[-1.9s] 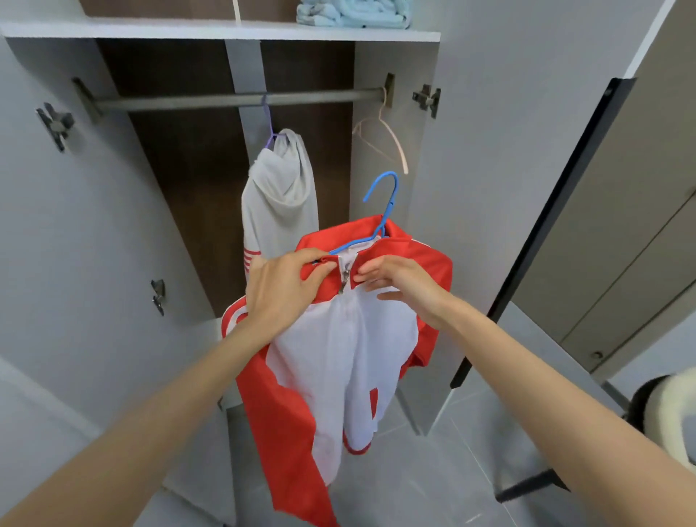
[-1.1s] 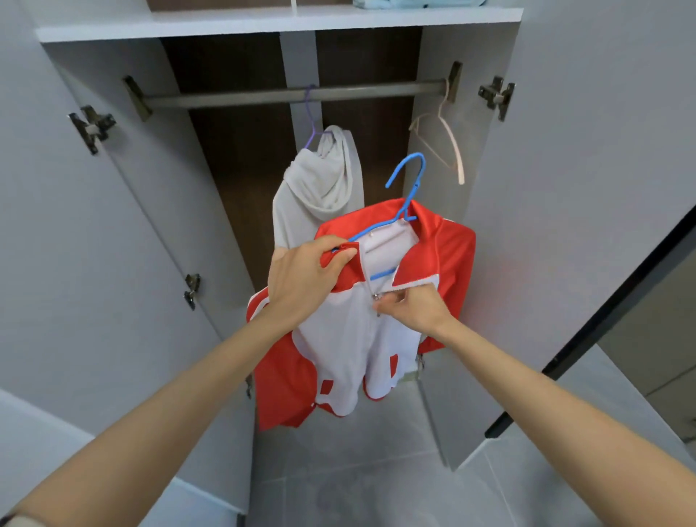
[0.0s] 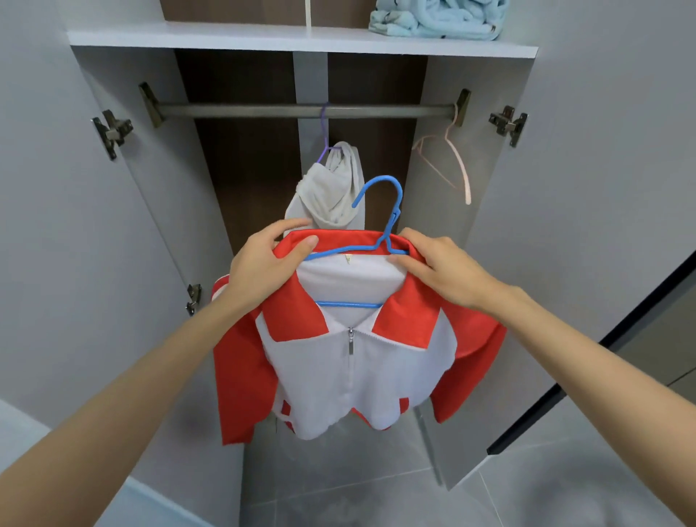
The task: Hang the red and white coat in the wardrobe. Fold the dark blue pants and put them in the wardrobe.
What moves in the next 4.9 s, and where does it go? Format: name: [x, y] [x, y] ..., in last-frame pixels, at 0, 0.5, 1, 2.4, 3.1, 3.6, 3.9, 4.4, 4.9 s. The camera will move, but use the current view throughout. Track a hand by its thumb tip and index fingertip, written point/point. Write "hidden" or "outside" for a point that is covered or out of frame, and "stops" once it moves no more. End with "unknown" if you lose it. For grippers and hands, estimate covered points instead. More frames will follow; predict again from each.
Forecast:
red and white coat on a blue hanger: [350, 348] [428, 350] [413, 264] [400, 238] stops
white hoodie with red sleeve stripes: [326, 201] [326, 201] [327, 223] [347, 213] [375, 340] stops
left hand: [312, 234]/[311, 220] [385, 217]/[384, 198] [329, 149]/[320, 133] [348, 156]/[333, 144] [480, 275]/[482, 259] [655, 509]/[673, 495] outside unknown
right hand: [388, 253]/[402, 259] [453, 241]/[456, 250] [409, 172]/[407, 177] [404, 160]/[405, 150] [547, 329]/[533, 319] outside outside unknown

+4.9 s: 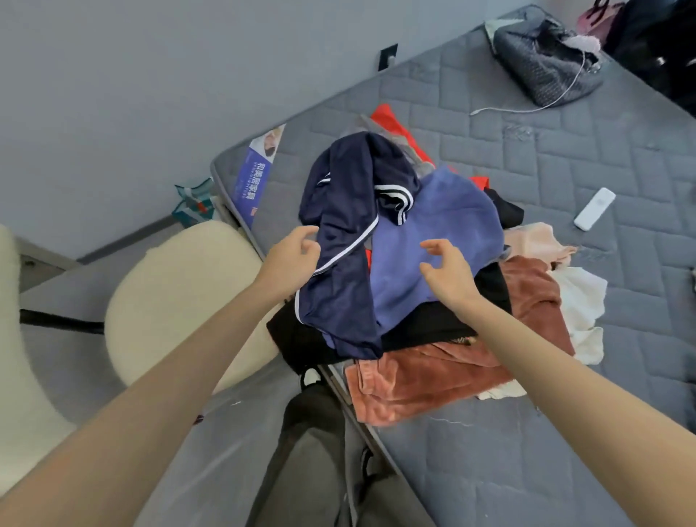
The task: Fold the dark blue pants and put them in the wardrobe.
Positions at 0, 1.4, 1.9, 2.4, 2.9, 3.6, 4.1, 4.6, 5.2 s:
dark blue pants with white stripes: [346, 234] [333, 247] [292, 296] outside outside hidden hidden hidden hidden
left hand: [315, 241]/[317, 226] [314, 227]/[319, 224] [234, 317]/[233, 303] outside unknown
right hand: [426, 264]/[424, 243] [357, 230]/[385, 240] [303, 262]/[316, 242] unknown

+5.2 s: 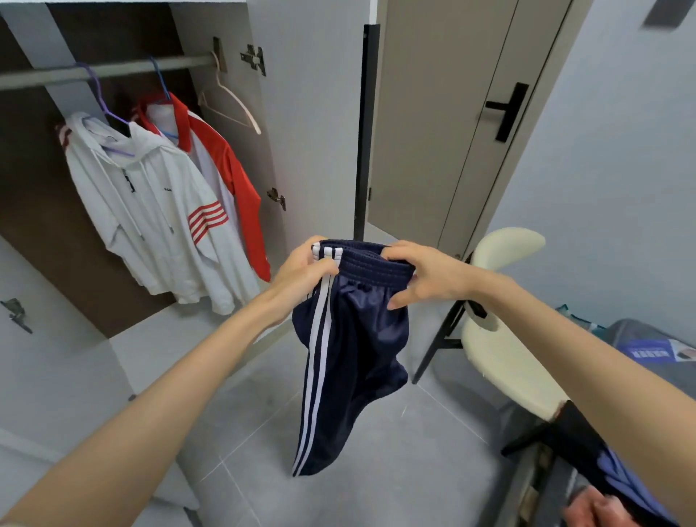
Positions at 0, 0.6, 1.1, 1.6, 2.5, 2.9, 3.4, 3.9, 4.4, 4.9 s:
dark blue pants with white stripes: [348, 353] [435, 383] [563, 344] [629, 301] [601, 282] [583, 311] [554, 346] [551, 348] [556, 338] [549, 345]
left hand: [339, 268]/[343, 255] [445, 289]/[451, 280] [558, 275]/[572, 266] [620, 247]/[634, 237] [608, 239]/[620, 236] [578, 278]/[594, 275] [535, 334]/[551, 334] [561, 312]/[537, 325] [551, 304]/[544, 296] [548, 318]/[551, 313]
right hand: [389, 304]/[382, 273] [488, 338]/[479, 302] [607, 312]/[608, 303] [672, 279]/[689, 275] [653, 264]/[653, 257] [624, 300]/[621, 294] [576, 354]/[572, 350] [580, 336]/[582, 344] [586, 335]/[595, 326] [574, 340]/[578, 331]

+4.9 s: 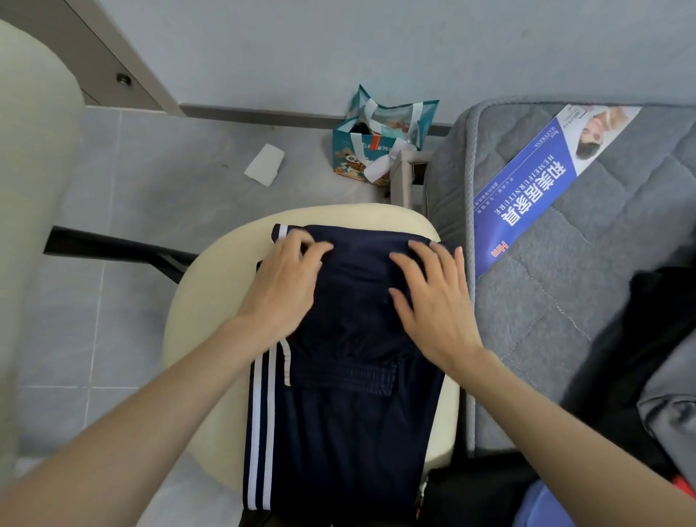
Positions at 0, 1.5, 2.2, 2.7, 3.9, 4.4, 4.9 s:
dark blue pants with white stripes: [348, 364] [330, 373] [331, 374] [338, 361] [335, 359] [336, 282] [331, 329]
left hand: [322, 266]/[324, 233] [303, 408]/[290, 361] [285, 324]/[237, 286] [273, 272]/[272, 271] [313, 285]/[309, 246] [287, 186]/[297, 142] [249, 345]/[280, 321]
right hand: [394, 289]/[396, 252] [374, 398]/[365, 388] [384, 345]/[435, 299] [426, 307]/[436, 272] [364, 285]/[373, 253] [415, 186]/[403, 152] [368, 358]/[360, 350]

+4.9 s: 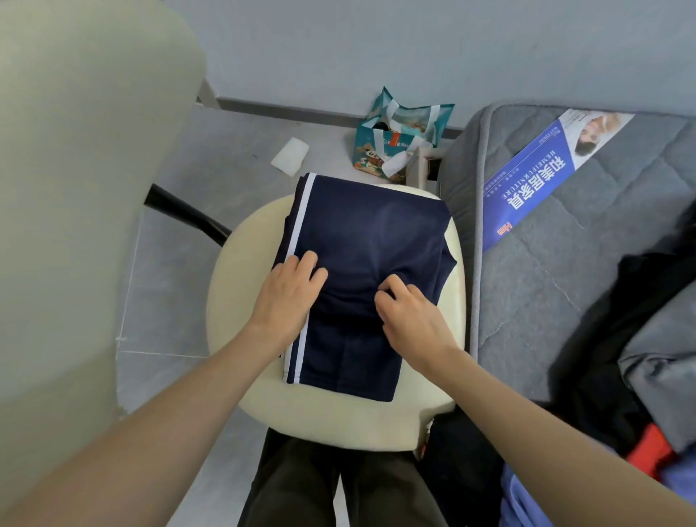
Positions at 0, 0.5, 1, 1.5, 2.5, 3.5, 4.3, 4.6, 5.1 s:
dark blue pants with white stripes: [359, 283] [357, 299] [358, 302] [353, 304] outside hidden hidden hidden hidden
left hand: [289, 291]/[315, 275] [283, 370]/[298, 357] [333, 266]/[283, 237] [344, 285]/[295, 238] unknown
right hand: [389, 308]/[382, 303] [372, 382]/[368, 379] [376, 286]/[432, 267] [360, 290]/[423, 257] outside unknown

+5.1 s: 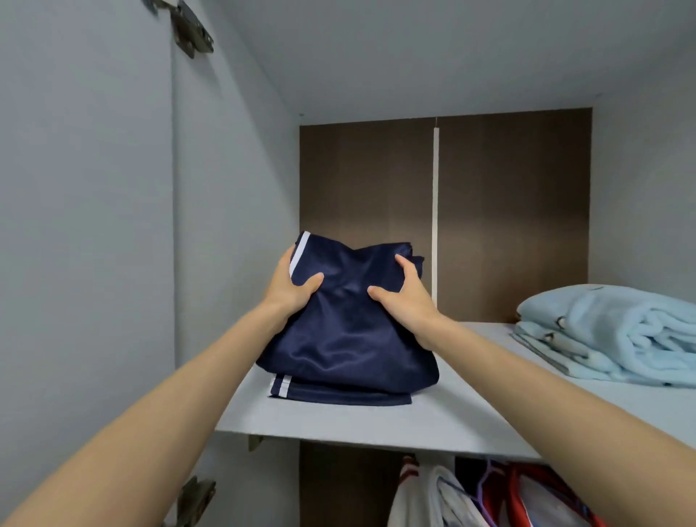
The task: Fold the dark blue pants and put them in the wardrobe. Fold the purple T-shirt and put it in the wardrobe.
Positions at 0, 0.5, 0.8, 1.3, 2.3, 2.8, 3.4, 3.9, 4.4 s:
dark blue pants with white stripes: [350, 324] [316, 348] [316, 347] [308, 343] [308, 343] hidden hidden hidden hidden
left hand: [324, 272]/[299, 245] [300, 309]/[304, 301] [309, 326]/[311, 319] [371, 335]/[369, 311] unknown
right hand: [369, 285]/[395, 252] [338, 321]/[350, 312] [329, 338]/[337, 326] [454, 339]/[438, 323] unknown

